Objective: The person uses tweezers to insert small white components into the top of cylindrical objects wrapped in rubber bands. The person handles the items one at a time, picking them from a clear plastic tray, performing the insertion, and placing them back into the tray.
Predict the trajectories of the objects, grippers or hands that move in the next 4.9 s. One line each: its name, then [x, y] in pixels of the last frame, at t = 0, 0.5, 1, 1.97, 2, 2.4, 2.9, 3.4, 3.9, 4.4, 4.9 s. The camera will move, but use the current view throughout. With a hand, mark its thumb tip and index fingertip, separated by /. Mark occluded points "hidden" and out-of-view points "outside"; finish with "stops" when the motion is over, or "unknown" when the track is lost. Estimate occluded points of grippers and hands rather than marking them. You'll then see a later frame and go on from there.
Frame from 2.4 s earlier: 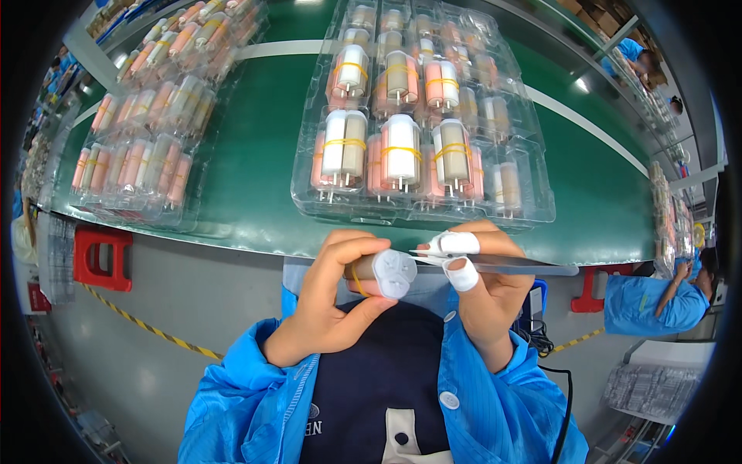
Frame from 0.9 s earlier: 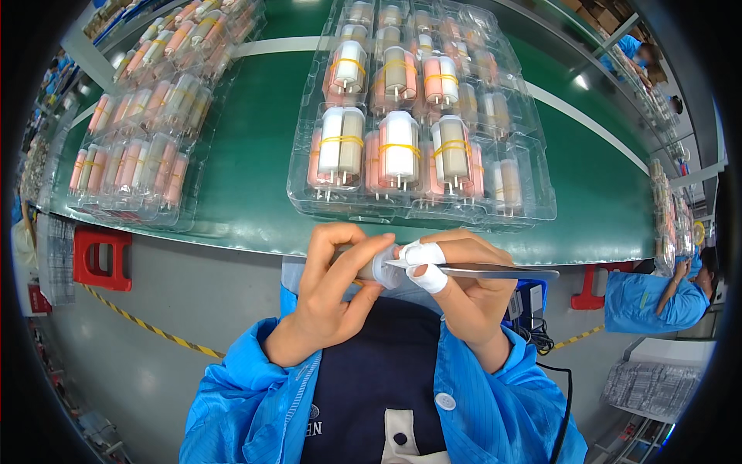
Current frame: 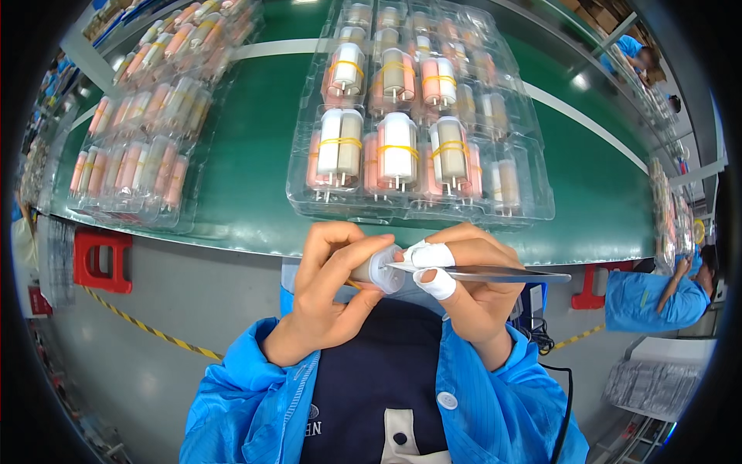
metal tweezers with white tips: [478, 273] [473, 275] [470, 278] [484, 265] [484, 265] [483, 267] [481, 268] [478, 269] [479, 271] [477, 279] [479, 251]
left hand: [374, 282]/[387, 237] [374, 280]/[384, 235] [376, 281]/[384, 235] [393, 299]/[384, 240] [393, 299]/[384, 240] [384, 283]/[380, 241] [381, 282]/[384, 242] [380, 281]/[383, 242] [375, 280]/[387, 245] [377, 282]/[382, 245] [370, 280]/[388, 245]
right hand: [420, 277]/[420, 254] [413, 277]/[416, 256] [412, 277]/[415, 256] [429, 270]/[433, 249] [428, 270]/[432, 249] [426, 269]/[430, 248] [423, 268]/[427, 247] [422, 270]/[425, 250] [421, 270]/[424, 253] [422, 273]/[424, 256] [418, 261]/[417, 248]

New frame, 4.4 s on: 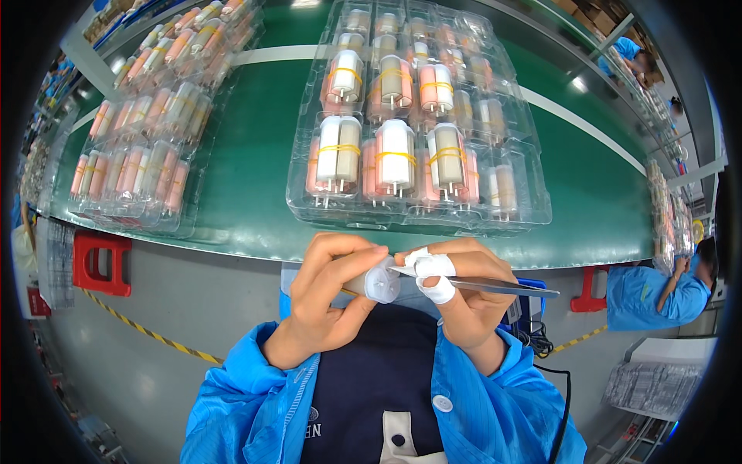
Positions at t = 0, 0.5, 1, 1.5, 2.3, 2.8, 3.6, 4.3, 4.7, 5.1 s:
rubber-banded bundle of three cylinders: [371, 282] [376, 280] [366, 270] [370, 276] [367, 266] [377, 279] [499, 95] [481, 97] [476, 93] [476, 93]
metal tweezers with white tips: [474, 283] [476, 255] [474, 276] [475, 266] [479, 265] [535, 273] [588, 240] [582, 232] [579, 227] [582, 225]
left hand: [375, 286]/[381, 250] [368, 284]/[386, 250] [382, 286]/[374, 241] [371, 288]/[378, 246] [386, 296]/[375, 234] [353, 270]/[406, 242] [484, 143]/[496, 59] [480, 161]/[466, 89] [140, 97]/[123, 84] [94, 155]/[91, 162]
right hand: [420, 277]/[422, 260] [416, 266]/[415, 252] [415, 271]/[420, 251] [412, 266]/[410, 252] [433, 278]/[435, 257] [513, 275]/[504, 246] [582, 227]/[579, 215] [575, 219]/[569, 209] [571, 217]/[567, 204] [574, 211]/[566, 200]

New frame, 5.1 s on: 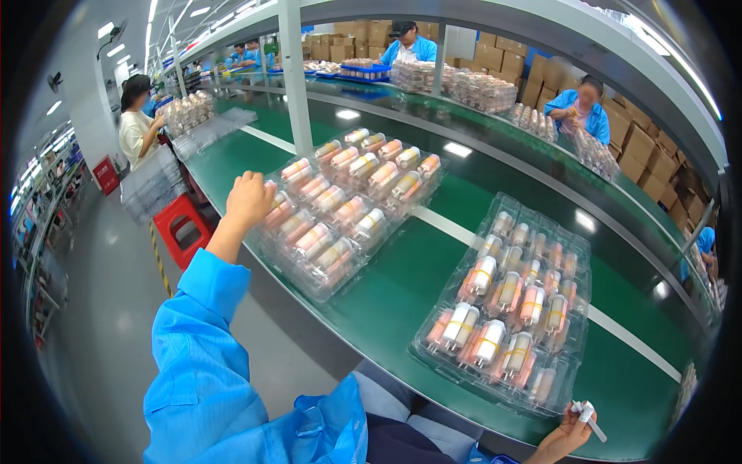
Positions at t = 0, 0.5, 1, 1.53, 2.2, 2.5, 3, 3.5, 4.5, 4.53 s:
rubber-banded bundle of three cylinders: [267, 189] [266, 188] [332, 252] [440, 398] [441, 400] [443, 401] [440, 400] stops
metal tweezers with white tips: [591, 422] [594, 423] [593, 427] [524, 440] [502, 420] [506, 419] [503, 416] stops
left hand: [275, 185]/[267, 184] [272, 191]/[263, 177] [328, 271]/[314, 223] [436, 420]/[454, 378] [438, 418]/[460, 380] [436, 419]/[458, 384] [433, 415]/[459, 389] stops
right hand: [590, 410]/[588, 402] [592, 410]/[589, 403] [593, 420]/[595, 408] [497, 441]/[512, 423] [465, 415]/[479, 401] [473, 415]/[486, 400] [468, 410]/[478, 397] stops

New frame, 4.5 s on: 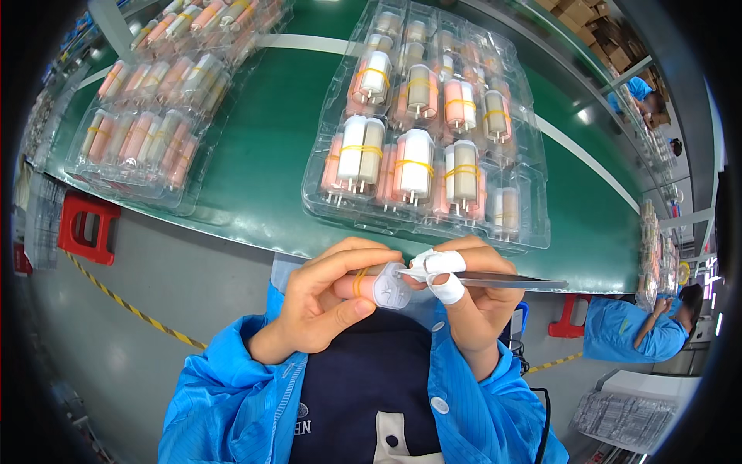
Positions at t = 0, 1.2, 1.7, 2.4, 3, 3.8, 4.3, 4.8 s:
metal tweezers with white tips: [481, 278] [527, 263] [479, 293] [469, 282] [465, 286] [453, 249] [486, 291] [468, 283]
left hand: [377, 308]/[394, 254] [362, 309]/[393, 258] [356, 301]/[391, 256] [356, 293]/[392, 262] [358, 294]/[391, 261] [379, 313]/[396, 276] [352, 281]/[397, 261] [351, 273]/[396, 269]
right hand: [428, 282]/[432, 260] [498, 279]/[489, 250] [420, 307]/[430, 270] [412, 293]/[413, 267] [410, 294]/[411, 272] [410, 287]/[405, 277] [427, 307]/[432, 276] [408, 296]/[409, 270]

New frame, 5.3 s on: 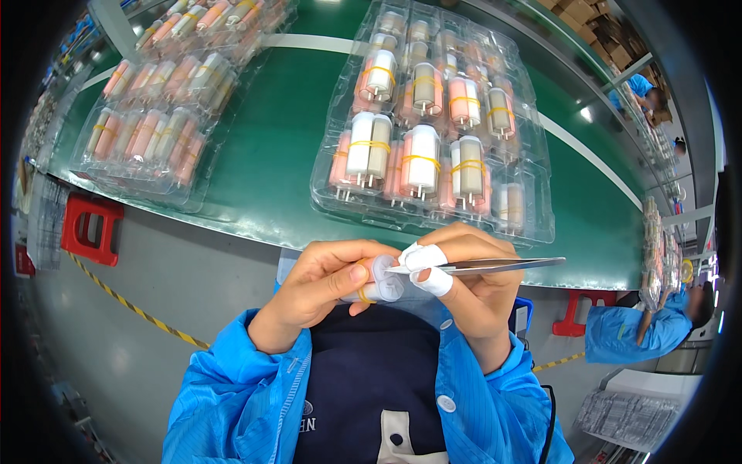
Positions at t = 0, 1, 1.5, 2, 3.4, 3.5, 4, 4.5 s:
rubber-banded bundle of three cylinders: [373, 281] [377, 275] [382, 263] [380, 269] stops
metal tweezers with white tips: [475, 266] [524, 256] [502, 256] [493, 272] [482, 268] stops
left hand: [365, 265]/[404, 259] [358, 254]/[403, 252] [381, 285]/[386, 233] [388, 300]/[388, 240] [392, 292]/[387, 244] stops
right hand: [418, 277]/[416, 257] [497, 269]/[485, 243] [472, 267]/[472, 239] [440, 279]/[451, 251] [437, 268]/[440, 250] [437, 268]/[440, 249] [437, 267]/[443, 249] [433, 267]/[438, 247]

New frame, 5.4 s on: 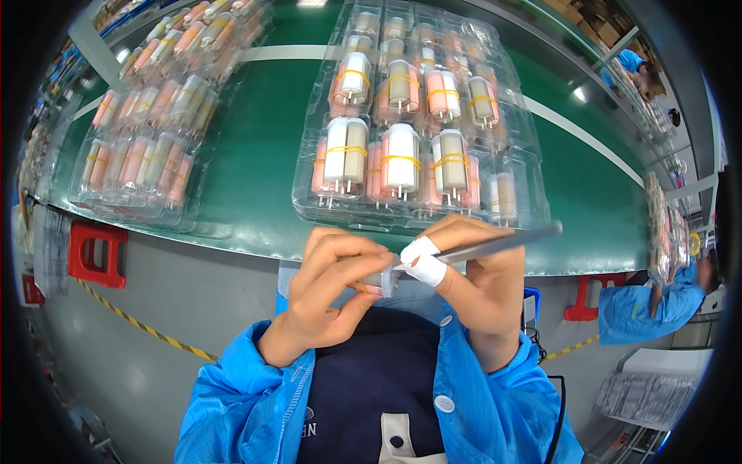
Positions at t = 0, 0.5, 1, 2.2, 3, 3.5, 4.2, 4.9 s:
metal tweezers with white tips: [475, 249] [488, 249] [491, 265] [483, 278] [479, 278] [480, 281] [481, 276] [477, 242]
left hand: [370, 286]/[389, 256] [387, 299]/[375, 240] [352, 275]/[383, 230] [389, 297]/[385, 245] [390, 297]/[387, 248] [391, 298]/[386, 248] [390, 293]/[386, 244] [384, 295]/[395, 252]
right hand: [420, 264]/[415, 251] [453, 261]/[447, 241] [455, 280]/[452, 256] [433, 279]/[440, 254] [425, 279]/[430, 255] [426, 277]/[430, 260] [427, 272]/[431, 254] [426, 258]/[420, 248]

